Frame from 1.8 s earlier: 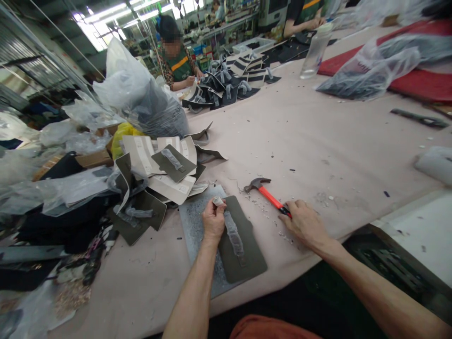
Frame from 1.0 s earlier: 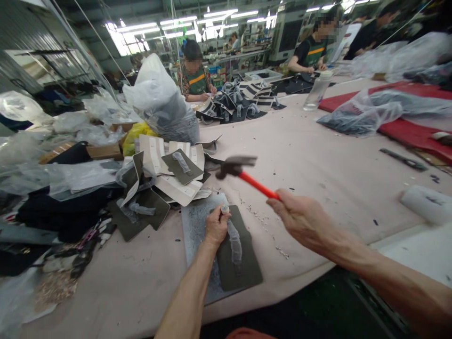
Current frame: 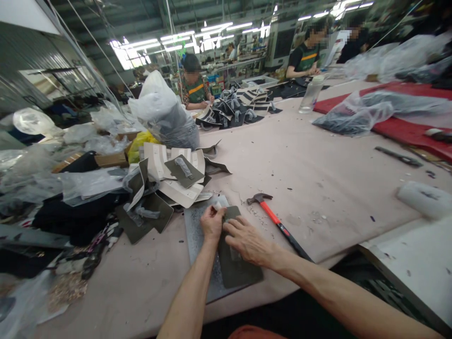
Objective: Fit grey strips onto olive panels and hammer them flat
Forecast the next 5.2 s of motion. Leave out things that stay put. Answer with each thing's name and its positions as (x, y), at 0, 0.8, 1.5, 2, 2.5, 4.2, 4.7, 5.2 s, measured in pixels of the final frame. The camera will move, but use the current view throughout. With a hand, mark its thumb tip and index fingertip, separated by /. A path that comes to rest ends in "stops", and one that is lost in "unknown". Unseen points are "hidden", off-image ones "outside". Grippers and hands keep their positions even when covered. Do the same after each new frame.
claw hammer with orange and black handle: (275, 220) (275, 220) (274, 219) (274, 201) (266, 204) (278, 226) stops
small metal punch tool: (217, 206) (220, 210) (225, 214) (228, 218) (229, 219) (202, 231) (202, 228) (201, 227)
olive panel with grey strip: (238, 254) (242, 262) (244, 254) (246, 256) (246, 257) outside hidden hidden
olive panel with grey strip: (216, 168) (216, 168) (216, 168) (216, 168) (216, 168) (216, 168) (212, 166) (226, 163)
left hand: (224, 208)/(220, 207) (225, 213)/(224, 211) (228, 216)/(229, 214) (232, 221)/(234, 218) (231, 222)/(233, 220) (207, 233)/(208, 232) (207, 228)/(208, 227) (207, 226)/(207, 226)
right hand: (234, 247)/(229, 245) (228, 232)/(230, 228) (277, 228)/(277, 226) (271, 216)/(275, 225) (271, 215)/(276, 223) outside (214, 168)/(216, 160) (228, 168)/(230, 173)

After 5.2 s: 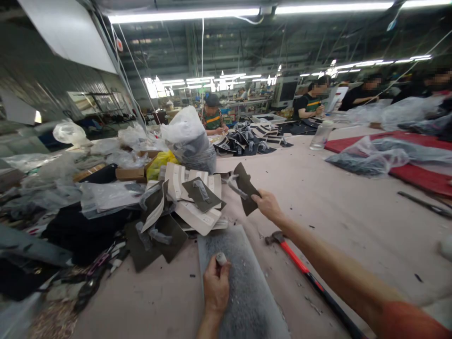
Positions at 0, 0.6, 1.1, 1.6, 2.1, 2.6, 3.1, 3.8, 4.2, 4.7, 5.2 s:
claw hammer with orange and black handle: (304, 269) (304, 269) (304, 269) (304, 269) (311, 275) (290, 248) (292, 250) (313, 270) (313, 270) (313, 270) (304, 264)
small metal punch tool: (220, 260) (233, 244) (241, 242) (242, 242) (249, 244) (248, 248) (249, 247) (221, 231) (227, 239) (237, 246) (241, 247)
olive panel with grey strip: (245, 189) (263, 297) (260, 298) (261, 300) (264, 300) (265, 304) (266, 302) (253, 299) (260, 285) (263, 308) (262, 310)
left hand: (228, 260)/(227, 259) (240, 245)/(237, 242) (247, 243)/(245, 241) (248, 244)/(247, 242) (253, 249)/(253, 246) (252, 251)/(253, 249) (253, 251)/(254, 247) (230, 229)/(225, 230) (238, 241)/(232, 236) (243, 247)/(241, 244) (246, 249)/(244, 247)
right hand: (252, 196)/(252, 202) (287, 318)/(289, 316) (262, 294)/(257, 264) (276, 281)/(272, 261) (303, 274)/(305, 274) (296, 252)/(305, 261) (298, 263)/(304, 272) (267, 272)/(264, 270) (260, 270)/(259, 260) (253, 273)/(253, 267) (307, 272)/(307, 268)

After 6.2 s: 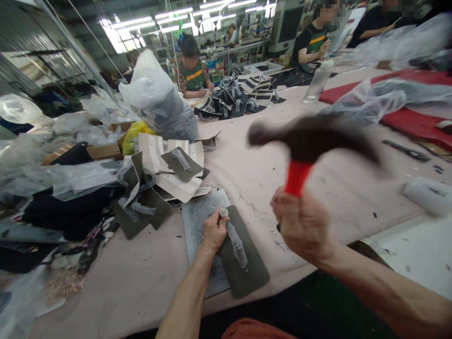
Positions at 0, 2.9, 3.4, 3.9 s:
claw hammer with orange and black handle: (299, 174) (278, 230) stops
small metal punch tool: (223, 214) hidden (195, 222) (199, 214)
olive panel with grey strip: (209, 142) (208, 138) (222, 198) (229, 252)
right hand: (275, 200)/(272, 208) (213, 156)/(211, 154) (228, 181)/(229, 176) (226, 231)/(229, 222)

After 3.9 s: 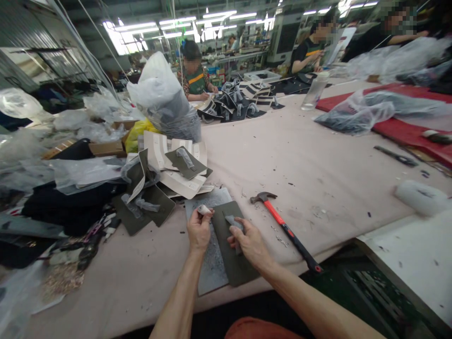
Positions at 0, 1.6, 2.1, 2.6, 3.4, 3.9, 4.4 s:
claw hammer with orange and black handle: (282, 224) (257, 196) (260, 202) (279, 221) stops
small metal punch tool: (204, 210) (225, 209) (225, 208) (224, 208) (194, 204) (222, 206) (227, 204)
olive panel with grey strip: (237, 244) (241, 246) (240, 243) (243, 245) (238, 237) (245, 247) (246, 244)
left hand: (210, 211)/(209, 209) (227, 212)/(229, 208) (227, 211)/(229, 207) (229, 210)/(228, 206) (203, 204)/(200, 205) (228, 207)/(227, 205) (231, 206)/(232, 205)
right hand: (231, 226)/(233, 219) (261, 202)/(269, 208) (264, 210)/(268, 218) (243, 239)/(229, 234) (238, 222)/(242, 213) (232, 221)/(234, 219) (236, 223)/(233, 221)

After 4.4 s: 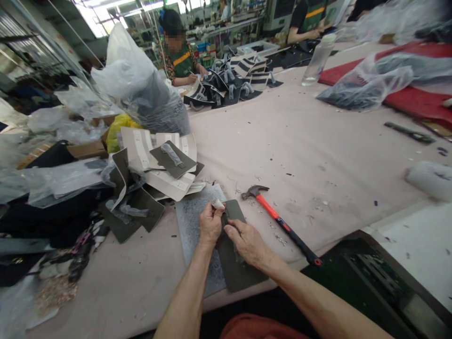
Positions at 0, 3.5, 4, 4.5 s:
small metal punch tool: (218, 204) (198, 232) (203, 226) (205, 225)
olive panel with grey strip: (172, 158) (172, 158) (172, 160) (195, 161)
left hand: (222, 207)/(223, 205) (208, 231)/(208, 228) stops

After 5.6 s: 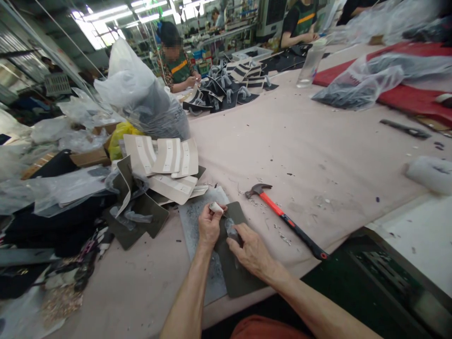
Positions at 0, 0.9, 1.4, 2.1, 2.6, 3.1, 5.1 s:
claw hammer with orange and black handle: (282, 216) (275, 207) (273, 184) (257, 208) (280, 222) (280, 222) (327, 158)
small metal punch tool: (216, 208) (225, 212) (224, 211) (225, 211) (224, 212) (169, 198) (227, 215)
olive panel with grey strip: (239, 252) (242, 250) (240, 252) (241, 250) (241, 258) (240, 247) (249, 256)
left hand: (221, 209)/(220, 206) (229, 216)/(230, 209) (228, 216)/(229, 210) (228, 217)/(230, 211) (228, 216)/(227, 210) (187, 201)/(179, 197) (230, 220)/(232, 215)
right hand: (232, 239)/(233, 238) (270, 214)/(271, 207) (271, 203)/(274, 213) (261, 218)/(268, 224) (244, 246)/(229, 238) (242, 229)/(242, 226) (297, 198)/(292, 205)

